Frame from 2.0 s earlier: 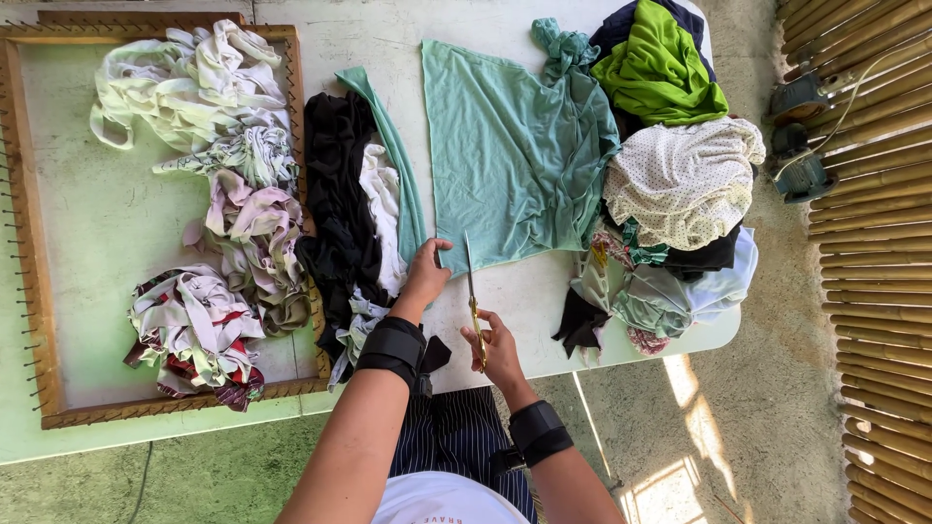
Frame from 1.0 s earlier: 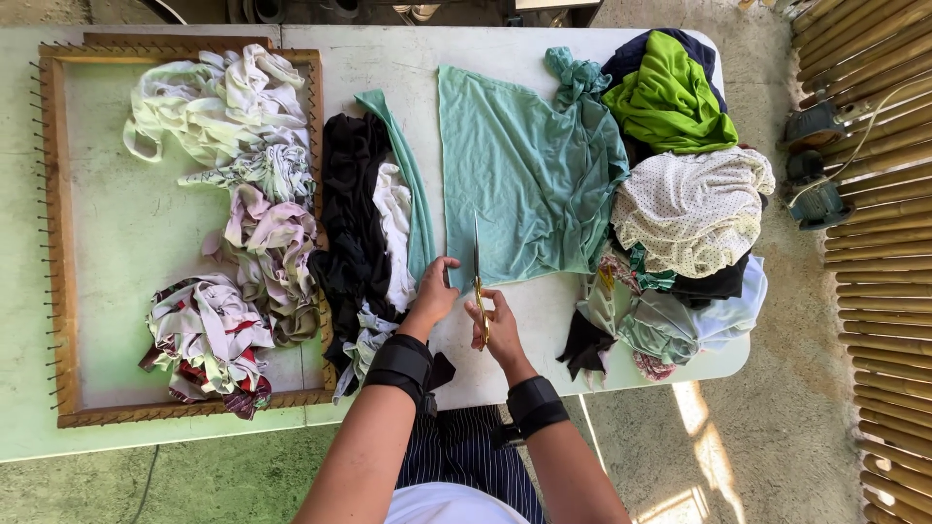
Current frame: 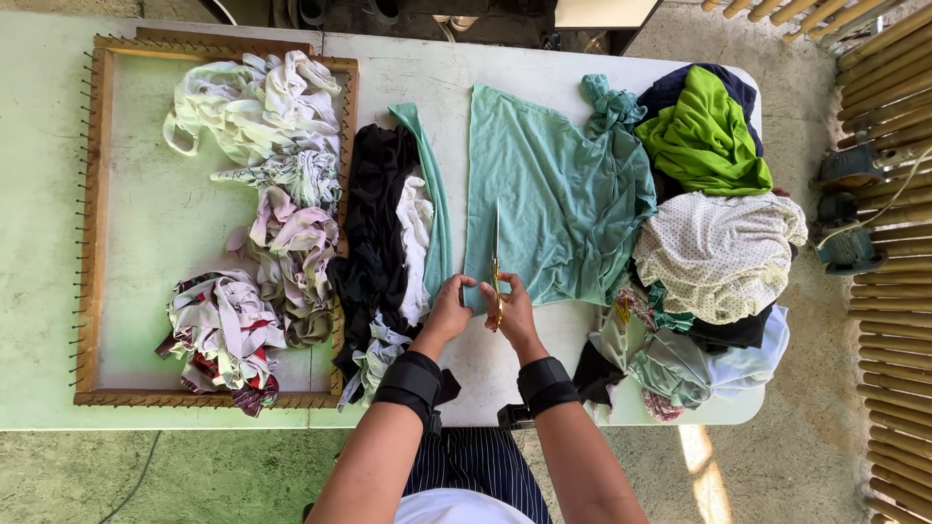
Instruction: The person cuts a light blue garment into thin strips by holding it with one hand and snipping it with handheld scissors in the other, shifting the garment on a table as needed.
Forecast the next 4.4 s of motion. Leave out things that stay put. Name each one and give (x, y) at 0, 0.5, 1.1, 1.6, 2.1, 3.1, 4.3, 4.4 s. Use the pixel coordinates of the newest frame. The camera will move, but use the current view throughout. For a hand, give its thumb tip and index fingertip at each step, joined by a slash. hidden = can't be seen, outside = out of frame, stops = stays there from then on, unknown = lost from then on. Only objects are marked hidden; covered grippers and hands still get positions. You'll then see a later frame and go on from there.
gold-handled scissors: (497, 265) (497, 243) (492, 222) (492, 203) (493, 190) (497, 137) (447, 185) (449, 192)
light blue garment: (553, 201) (553, 194) (551, 193) (555, 199) (556, 206) (562, 196) (579, 204) (579, 204)
light blue fabric strip: hidden hidden hidden hidden hidden (472, 192) (441, 212) (440, 213)
left hand: (469, 310)/(471, 284) (465, 300)/(467, 280) (465, 277)/(473, 262) (463, 278)/(471, 266) (463, 270)/(473, 257) (466, 275)/(474, 257) (449, 336)/(446, 324) (450, 334)/(449, 321)
right hand: (481, 284)/(494, 278) (480, 265)/(493, 258) (477, 242)/(490, 236) (475, 223)/(489, 219) (479, 204)/(490, 203) (484, 151)/(495, 159) (435, 208)/(451, 197) (437, 214)/(454, 200)

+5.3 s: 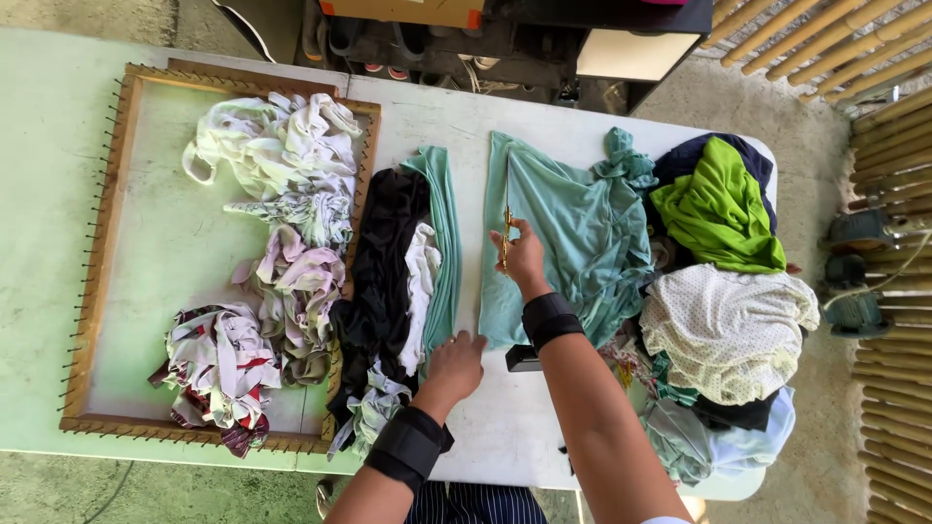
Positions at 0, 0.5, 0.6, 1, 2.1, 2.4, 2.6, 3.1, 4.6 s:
gold-handled scissors: (508, 214) (542, 263) (538, 272) (521, 224) (538, 326) (518, 409) (509, 418) (502, 369) (501, 344)
left hand: (475, 365)/(479, 348) (473, 341)/(470, 332) (476, 327)/(469, 322) (480, 329)/(473, 326) (473, 322)/(469, 307) (486, 320)/(489, 312) (487, 324)/(487, 309) (484, 327)/(486, 298) (481, 335)/(482, 301)
right hand: (490, 234)/(508, 223) (521, 287)/(540, 271) (519, 292)/(537, 276) (502, 245)/(521, 230) (525, 340)/(530, 329) (509, 431)/(508, 421) (499, 444)/(500, 432) (490, 391)/(489, 381) (488, 366)/(503, 357)

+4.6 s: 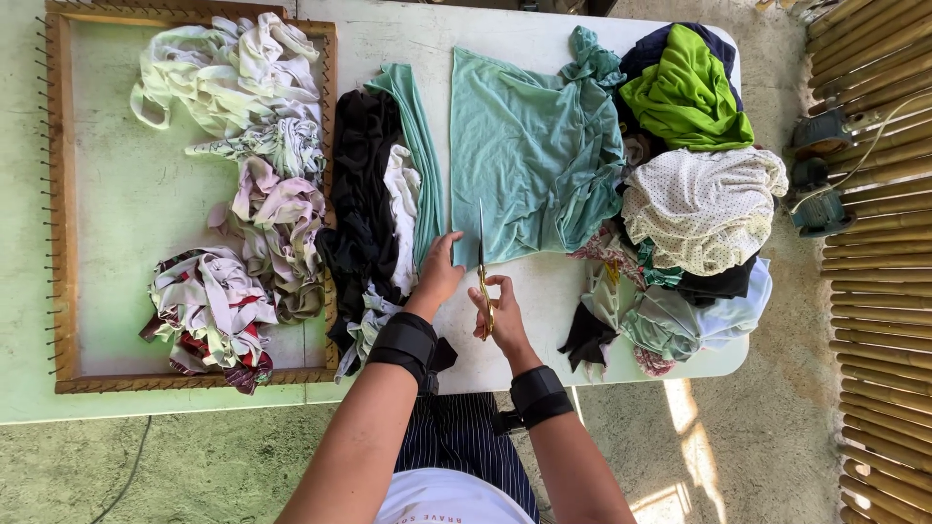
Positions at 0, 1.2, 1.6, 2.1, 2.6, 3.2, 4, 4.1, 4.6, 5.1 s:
gold-handled scissors: (482, 269) (480, 234) (481, 217) (480, 191) (478, 170) (476, 149) (480, 120) (480, 112) (481, 102) (464, 161)
left hand: (462, 268)/(460, 233) (458, 275)/(458, 237) (456, 276)/(459, 238) (454, 277)/(457, 242) (451, 272)/(458, 245) (455, 263)/(454, 254) (455, 257)/(456, 253) (455, 255)/(456, 252) (458, 258)/(459, 248) (452, 289)/(450, 271)
right hand: (470, 289)/(486, 284) (468, 251)/(486, 250) (468, 235)/(487, 233) (465, 212)/(485, 210) (464, 186)/(482, 189) (461, 165)/(480, 168) (466, 135)/(484, 143) (467, 123)/(484, 135) (464, 120)/(488, 121) (447, 185)/(468, 158)

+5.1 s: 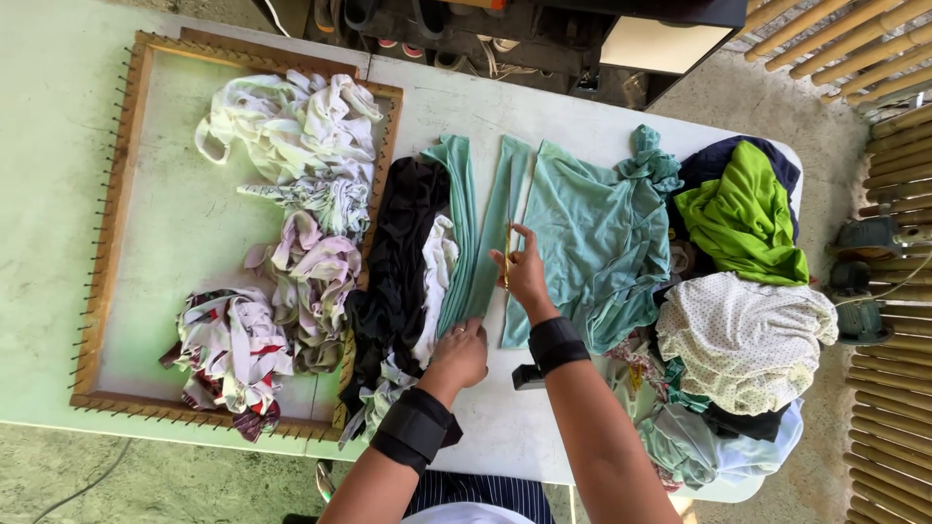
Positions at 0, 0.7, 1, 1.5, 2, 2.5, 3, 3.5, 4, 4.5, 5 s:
gold-handled scissors: (510, 233) (547, 219) (528, 212) (513, 227) (545, 344) (551, 378) (524, 418) (520, 400) (513, 391) (508, 385) (503, 387)
light blue garment: (594, 245) (593, 250) (582, 246) (549, 236) (548, 235) (547, 242) stops
light blue fabric strip: (494, 240) (462, 251) (462, 251) hidden hidden hidden hidden hidden hidden hidden hidden
left hand: (477, 358)/(478, 338) (505, 332)/(494, 328) (494, 332)/(488, 329) (474, 329)/(464, 304) (479, 322)/(484, 308) (483, 334)/(486, 307) (483, 330)/(486, 305) (481, 330)/(484, 301) (484, 318)/(494, 291) (479, 324)/(490, 308) (482, 325)/(488, 312)
right hand: (490, 255)/(514, 229) (526, 246)/(551, 224) (510, 238)/(532, 218) (495, 255)/(522, 229) (533, 378)/(547, 356) (539, 412)/(554, 390) (521, 454)/(526, 425) (510, 440)/(525, 410) (524, 441)/(528, 399) (520, 416)/(523, 382) (556, 339)/(566, 338)

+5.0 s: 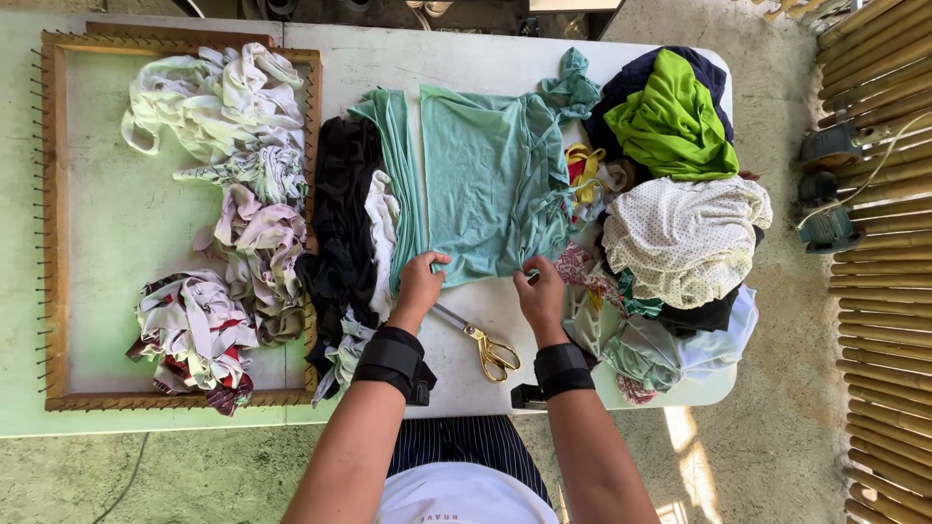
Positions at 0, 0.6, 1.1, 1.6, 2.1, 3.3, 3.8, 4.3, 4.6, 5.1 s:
gold-handled scissors: (472, 332) (472, 332) (472, 332) (474, 323) (481, 337) (468, 310) (470, 309) (469, 310) (467, 312) (464, 292)
left hand: (441, 274)/(445, 261) (445, 278)/(448, 255) (449, 274)/(455, 238) (449, 281)/(435, 279) (456, 274)/(446, 272) (444, 285)/(448, 254) (442, 286)/(448, 255) (443, 286)/(448, 254) (442, 286)/(446, 250) (440, 288)/(445, 242)
right hand: (515, 275)/(525, 272) (534, 273)/(545, 260) (509, 277)/(512, 254) (492, 351)/(501, 345) (490, 369)/(500, 354) (464, 335)/(465, 325) (463, 336)/(468, 324) (461, 336)/(467, 325) (458, 339)/(466, 327) (455, 316)/(462, 310)

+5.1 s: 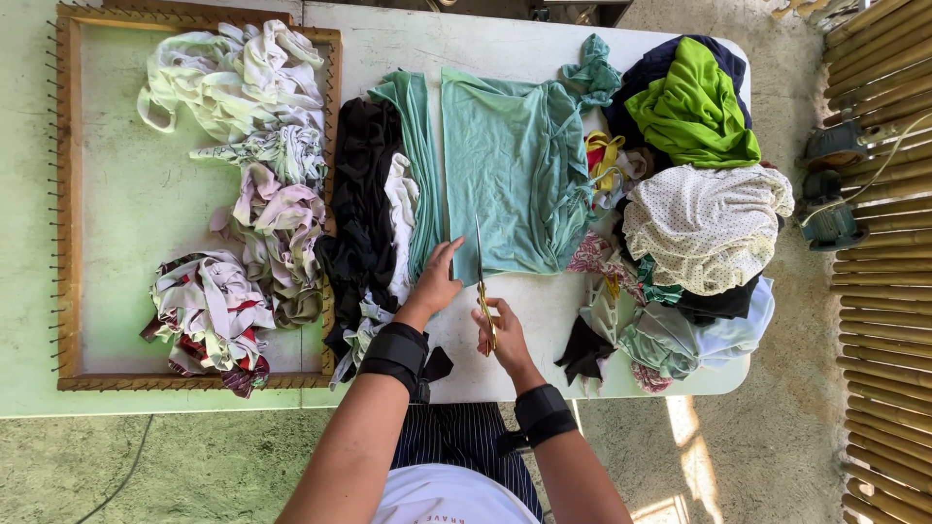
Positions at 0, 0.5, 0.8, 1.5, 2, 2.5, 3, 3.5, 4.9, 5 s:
gold-handled scissors: (482, 287) (481, 272) (477, 247) (476, 217) (472, 197) (473, 176) (474, 158) (474, 132) (459, 167) (454, 166)
left hand: (457, 283)/(463, 236) (456, 281)/(458, 235) (457, 284)/(459, 234) (458, 285)/(456, 240) (449, 262)/(459, 237) (448, 259)/(456, 247) (449, 258)/(457, 248) (449, 261)/(458, 249) (449, 272)/(457, 257) (442, 281)/(448, 264)
right hand: (474, 310)/(479, 305) (472, 293)/(478, 291) (465, 268)/(476, 267) (464, 239)/(477, 239) (462, 218)/(473, 224) (463, 198)/(475, 204) (463, 178)/(474, 184) (463, 149)/(474, 159) (445, 192)/(465, 188) (439, 191)/(459, 186)

